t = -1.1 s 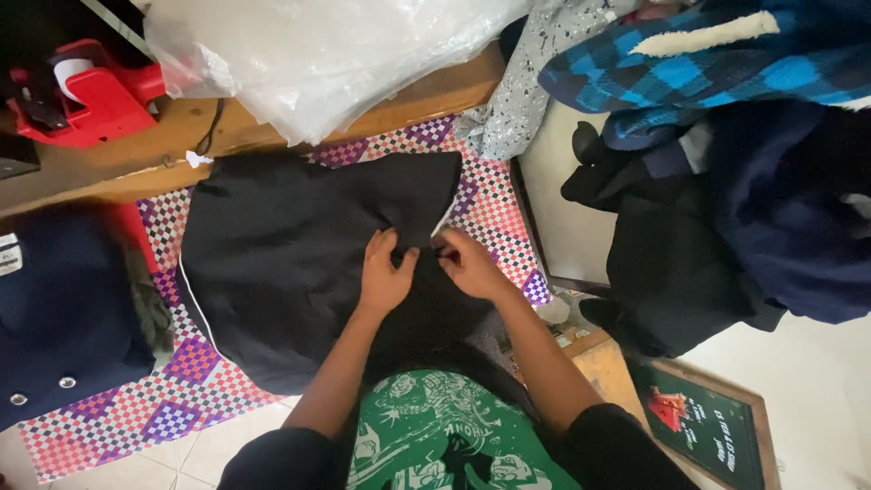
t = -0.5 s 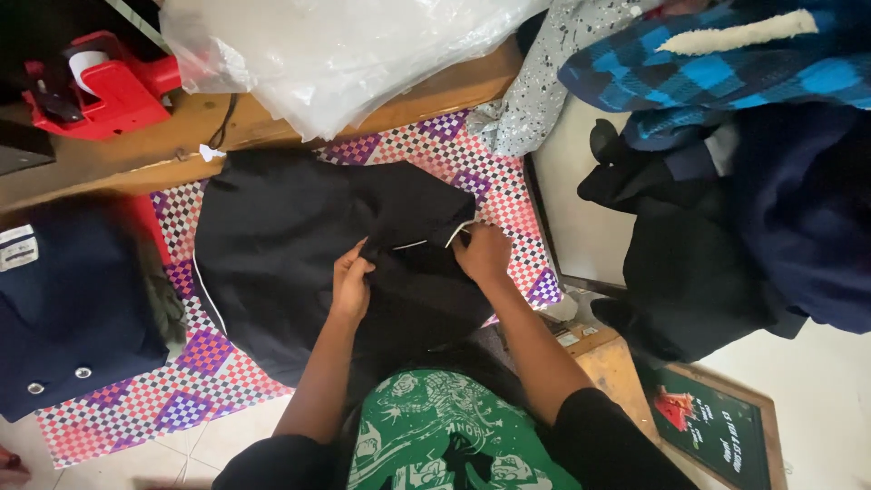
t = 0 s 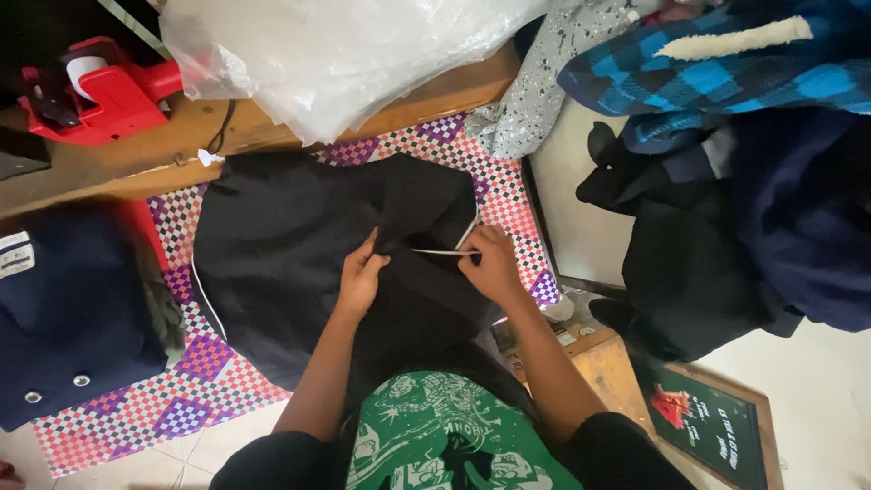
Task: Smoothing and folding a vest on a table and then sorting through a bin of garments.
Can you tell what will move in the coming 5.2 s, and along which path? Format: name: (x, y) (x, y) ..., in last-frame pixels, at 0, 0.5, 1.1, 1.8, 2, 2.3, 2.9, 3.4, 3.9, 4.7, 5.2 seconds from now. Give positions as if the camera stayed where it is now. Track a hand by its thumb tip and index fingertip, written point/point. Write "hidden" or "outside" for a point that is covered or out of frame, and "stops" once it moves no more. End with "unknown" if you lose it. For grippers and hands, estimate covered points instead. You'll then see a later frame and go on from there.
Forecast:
black vest with white trim: (340, 265) (348, 263) (353, 263) (347, 257) (350, 258) (355, 256) (346, 253) (345, 254) (339, 262) (337, 250) (338, 236)
left hand: (386, 258)/(394, 244) (406, 253)/(411, 233) (374, 275)/(343, 233) (350, 250)/(322, 205) (350, 245)/(324, 204) (361, 261)/(329, 216) (369, 266)/(340, 228) (328, 292)/(308, 266) (312, 323)/(309, 303) (298, 374)/(304, 356) (262, 259)/(256, 235)
right hand: (466, 256)/(463, 253) (476, 235)/(479, 229) (455, 210)/(478, 189) (410, 199)/(423, 167) (421, 180)/(426, 157) (462, 178)/(475, 153) (384, 242)/(389, 204) (419, 242)/(428, 219) (402, 263)/(408, 253) (436, 337)/(436, 326) (424, 223)/(418, 212)

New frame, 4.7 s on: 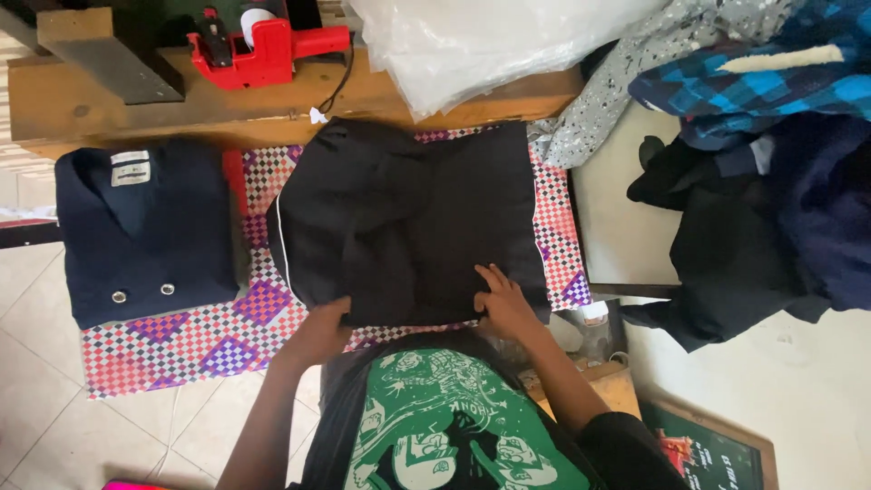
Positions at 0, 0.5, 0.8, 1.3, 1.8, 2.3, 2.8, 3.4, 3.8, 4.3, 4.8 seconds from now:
left hand: (354, 333)/(361, 318) (341, 221)/(338, 201) (352, 249)/(324, 245) (321, 258)/(315, 267) (330, 262)/(320, 267) (358, 263)/(334, 253) (366, 263)/(333, 242) (365, 258)/(337, 242) (364, 256)/(338, 242) (339, 266)/(336, 258) (411, 274)/(398, 234)
right hand: (481, 322)/(482, 312) (484, 215)/(480, 206) (510, 214)/(535, 196) (528, 225)/(537, 232) (528, 250)/(538, 243) (493, 238)/(502, 238) (426, 189)/(451, 184) (500, 169)/(503, 158) (516, 224)/(514, 217) (544, 231)/(555, 206) (480, 241)/(492, 209)

